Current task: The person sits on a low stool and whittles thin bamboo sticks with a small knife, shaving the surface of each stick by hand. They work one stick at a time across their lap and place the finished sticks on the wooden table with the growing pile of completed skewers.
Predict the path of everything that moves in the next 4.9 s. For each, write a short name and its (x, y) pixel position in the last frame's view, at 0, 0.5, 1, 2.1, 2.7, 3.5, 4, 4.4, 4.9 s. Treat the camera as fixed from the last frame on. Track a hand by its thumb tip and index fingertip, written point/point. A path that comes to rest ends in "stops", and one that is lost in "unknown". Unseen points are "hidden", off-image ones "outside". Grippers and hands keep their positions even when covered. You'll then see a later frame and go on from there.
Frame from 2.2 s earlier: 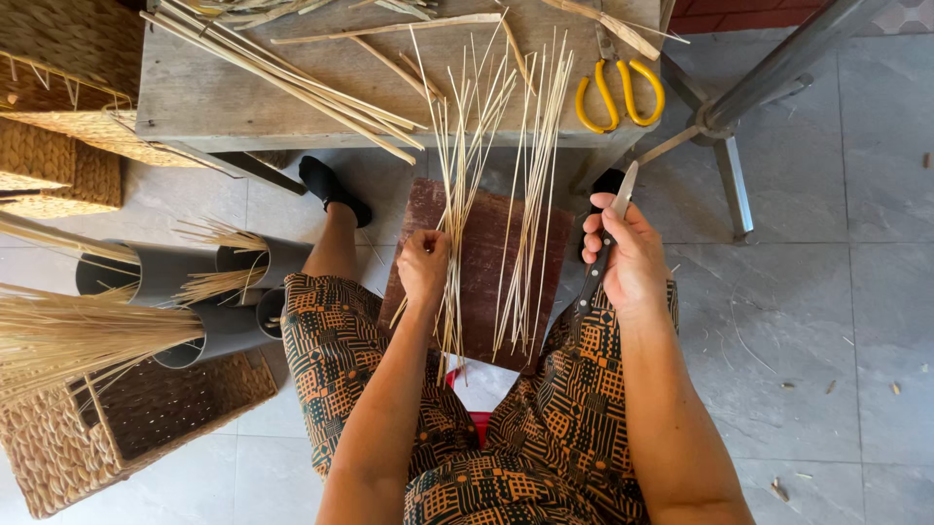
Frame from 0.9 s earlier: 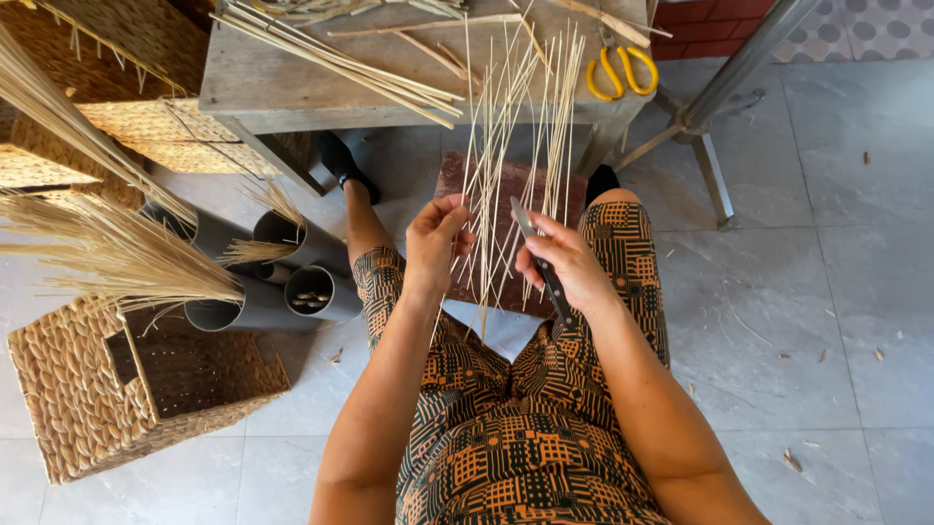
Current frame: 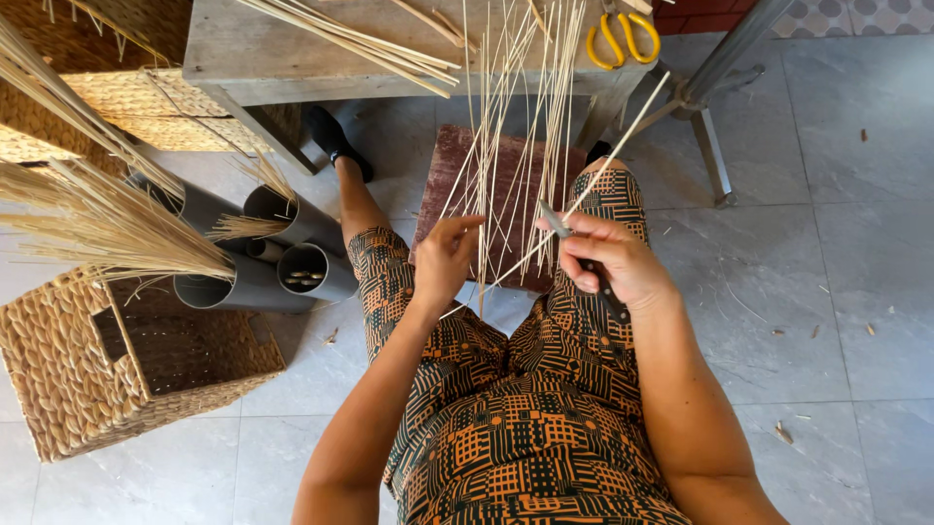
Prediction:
small black-handled knife: (584, 261) (589, 264) (586, 267) (599, 278) (709, 261) (572, 319) (607, 304) (657, 282) (726, 266)
thin bamboo stick: (558, 230) (573, 227) (554, 242) (530, 274) (503, 280) (564, 277) (543, 293) (520, 310) (480, 300)
left hand: (475, 228)/(480, 217) (527, 183)/(524, 178) (485, 138)/(491, 131) (488, 305)/(496, 301) (477, 309)/(484, 296) (509, 317)/(512, 310) (487, 334)/(488, 328) (470, 342)/(474, 332) (453, 326)/(457, 322)
right hand: (568, 241)/(541, 222) (581, 247)/(553, 232) (573, 247)/(547, 232) (589, 258)/(564, 230) (715, 233)/(702, 187) (564, 300)/(535, 281) (602, 280)/(574, 256) (660, 255)/(639, 227) (738, 234)/(722, 197)

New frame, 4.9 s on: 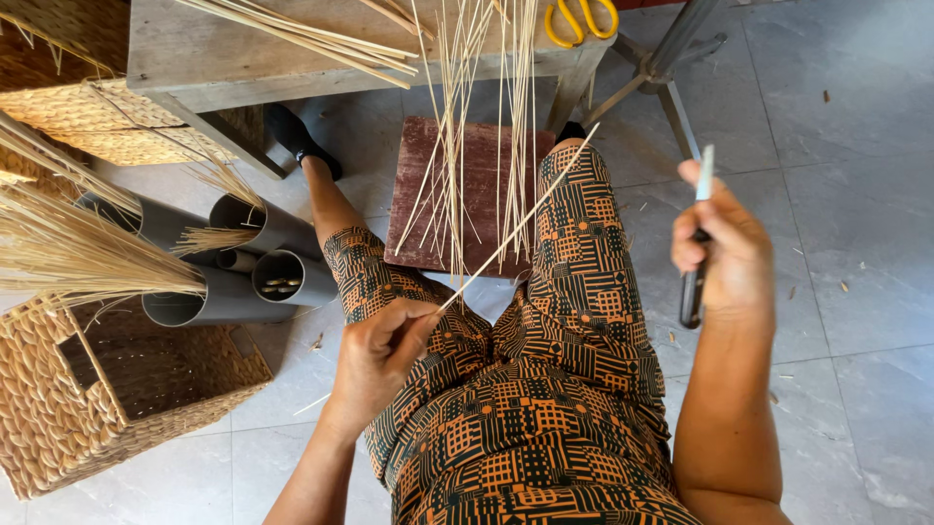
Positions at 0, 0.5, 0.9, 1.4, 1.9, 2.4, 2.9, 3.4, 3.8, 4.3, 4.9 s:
small black-handled knife: (698, 238) (551, 320) (552, 316) (647, 261) (542, 315) (604, 270) (680, 250) (602, 268) (680, 238) (767, 229) (587, 262)
thin bamboo stick: (457, 293) (543, 254) (542, 264) (504, 279) (530, 273) (502, 296) (476, 295) (486, 298) (539, 238) (633, 191) (430, 231)
left hand: (431, 322)/(436, 317) (500, 291)/(499, 284) (500, 300)/(498, 290) (469, 311)/(469, 305) (499, 304)/(502, 290) (474, 318)/(476, 311) (459, 314)/(464, 311) (480, 279)/(485, 281) (286, 257)/(300, 262) (177, 333)/(186, 330) (505, 240)/(516, 207)
right hand: (707, 205)/(689, 169) (533, 298)/(501, 263) (537, 298)/(505, 275) (648, 235)/(623, 186) (530, 300)/(499, 274) (597, 245)/(573, 222) (685, 220)/(664, 180) (597, 243)/(571, 213) (698, 212)/(687, 168) (804, 193)/(815, 170) (610, 217)/(602, 183)

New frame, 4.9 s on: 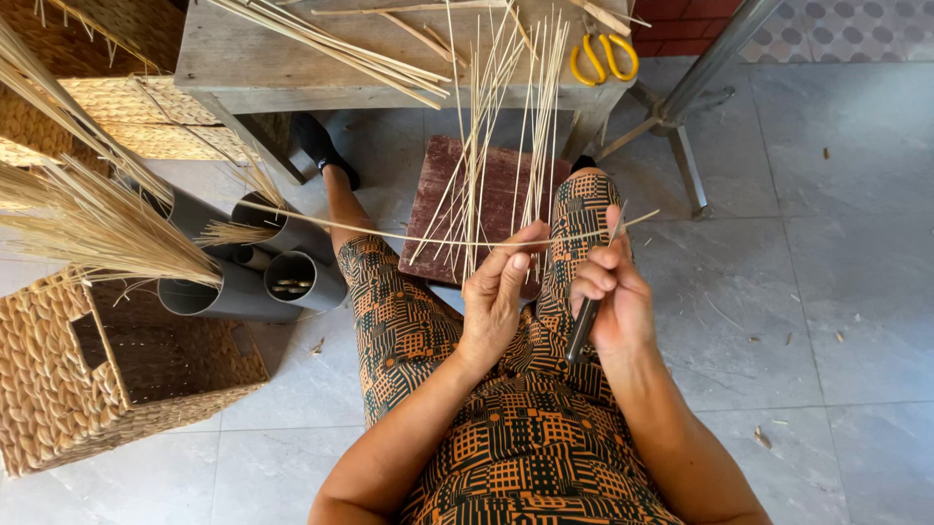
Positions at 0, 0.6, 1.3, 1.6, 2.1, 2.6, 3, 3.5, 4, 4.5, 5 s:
small black-handled knife: (597, 286) (586, 310) (563, 316) (620, 289) (718, 271) (657, 281) (564, 324) (550, 327) (578, 315) (553, 321) (569, 318)
thin bamboo stick: (450, 242) (542, 242) (551, 270) (527, 298) (486, 287) (506, 263) (561, 261) (572, 256) (559, 283) (549, 301) (521, 322)
left hand: (524, 256)/(536, 226) (516, 289)/(538, 276) (499, 322)/(513, 320) (478, 340)/(492, 341) (444, 333)/(462, 328) (487, 302)/(505, 292) (514, 312)/(530, 309) (512, 316)/(523, 314) (491, 336)/(503, 346) (504, 341)/(516, 328) (500, 341)/(511, 336)
right hand: (622, 244)/(616, 212) (577, 294)/(557, 243) (557, 296)/(533, 265) (615, 263)/(595, 236) (735, 240)/(720, 213) (658, 251)/(646, 229) (557, 314)/(534, 267) (544, 317)/(511, 291) (576, 295)/(545, 275) (548, 313)/(518, 289) (563, 303)/(534, 297)

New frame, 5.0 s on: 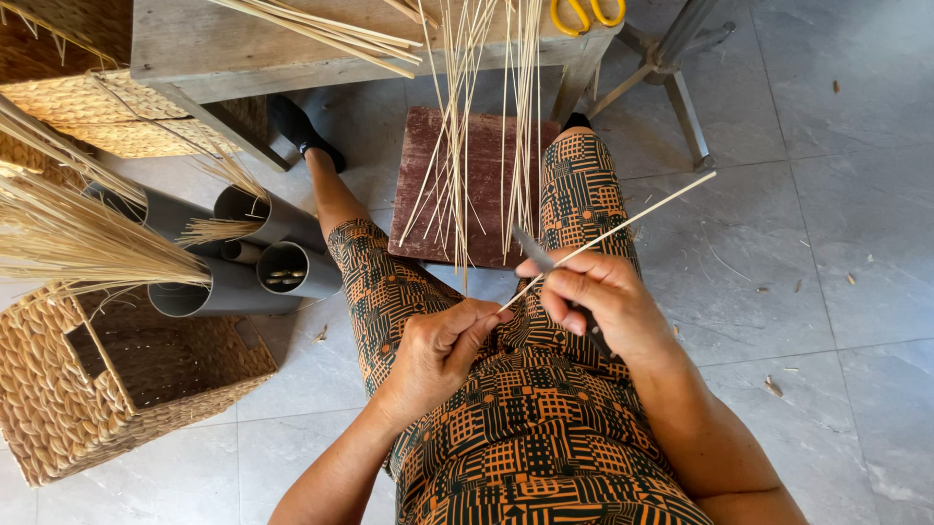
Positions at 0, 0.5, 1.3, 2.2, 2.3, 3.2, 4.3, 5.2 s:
small black-handled knife: (563, 290) (638, 254) (545, 290) (553, 290) (551, 293) (542, 298) (588, 265) (564, 282)
thin bamboo stick: (514, 299) (472, 328) (473, 303) (478, 318) (477, 321) (467, 310) (474, 296) (475, 325)
left hand: (493, 320)/(504, 314) (464, 336)/(472, 329) (488, 299)/(496, 284) (491, 301)/(511, 306) (493, 299)/(512, 303) (491, 290)/(502, 282) (467, 304)/(474, 300) (469, 325)/(488, 334)
right hand: (555, 275)/(526, 271) (636, 234)/(610, 226) (537, 273)/(506, 251) (545, 277)/(516, 245) (538, 279)/(510, 255) (533, 288)/(504, 249) (578, 243)/(552, 215) (552, 262)/(524, 244)

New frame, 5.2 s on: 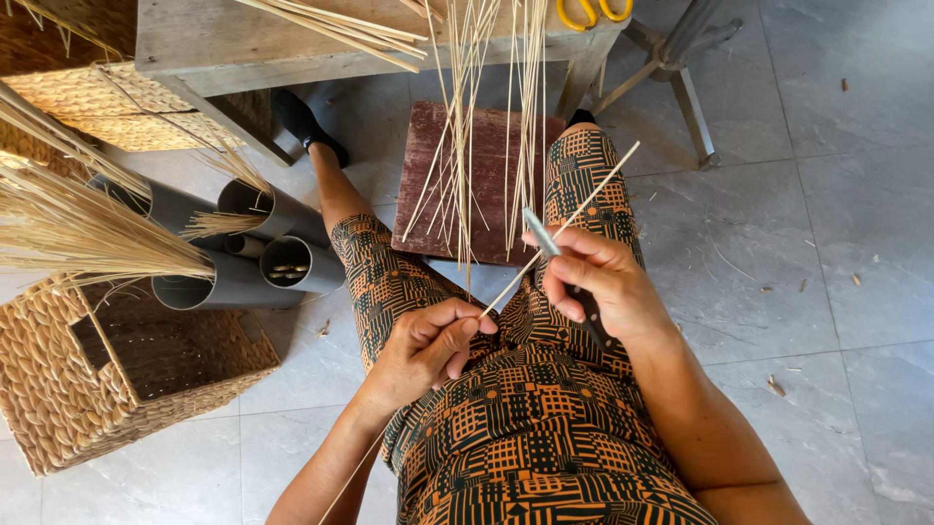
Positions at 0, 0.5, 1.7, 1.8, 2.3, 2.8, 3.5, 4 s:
small black-handled knife: (568, 279) (628, 228) (548, 290) (568, 277) (568, 280) (611, 248) (659, 226) (550, 311)
thin bamboo stick: (477, 321) (459, 332) (490, 307) (485, 312) (478, 322) (463, 332) (408, 243) (411, 199)
left hand: (472, 321)/(491, 330) (452, 332)/(472, 342) (489, 308)/(501, 312) (483, 313)/(496, 319) (482, 321)/(492, 326) (463, 331)/(473, 336) (402, 255)/(406, 250) (413, 203)/(414, 195)
right hand: (555, 258)/(527, 240) (633, 200)/(615, 174) (540, 275)/(516, 271) (561, 258)/(536, 250) (562, 260)/(549, 265) (609, 226)/(590, 211) (664, 201)/(666, 159) (545, 296)/(513, 254)

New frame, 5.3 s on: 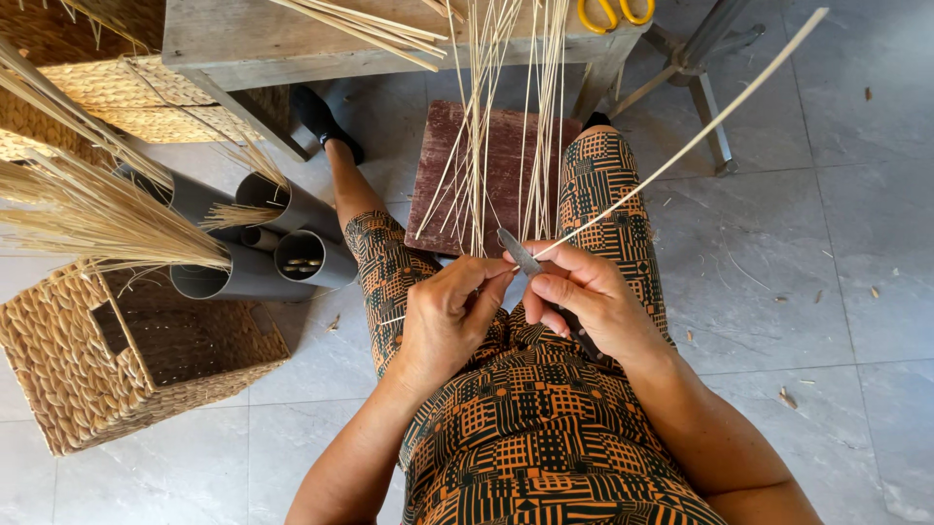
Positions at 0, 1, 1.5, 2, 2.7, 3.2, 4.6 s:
small black-handled knife: (546, 290) (625, 246) (548, 293) (615, 253) (681, 237) (569, 284) (689, 212)
thin bamboo stick: (584, 227) (551, 259) (565, 255) (517, 286) (467, 294) (506, 290) (492, 284)
left hand: (505, 277)/(506, 265) (465, 326)/(470, 311) (497, 302)/(502, 299) (467, 321)/(473, 319) (447, 314)/(458, 313) (479, 312)/(493, 317) (431, 323)/(444, 319)
right hand: (540, 278)/(513, 255) (624, 225)/(603, 194) (539, 283)/(512, 270) (606, 235)/(581, 231) (686, 214)/(662, 182) (556, 265)/(529, 248) (682, 175)/(681, 170)

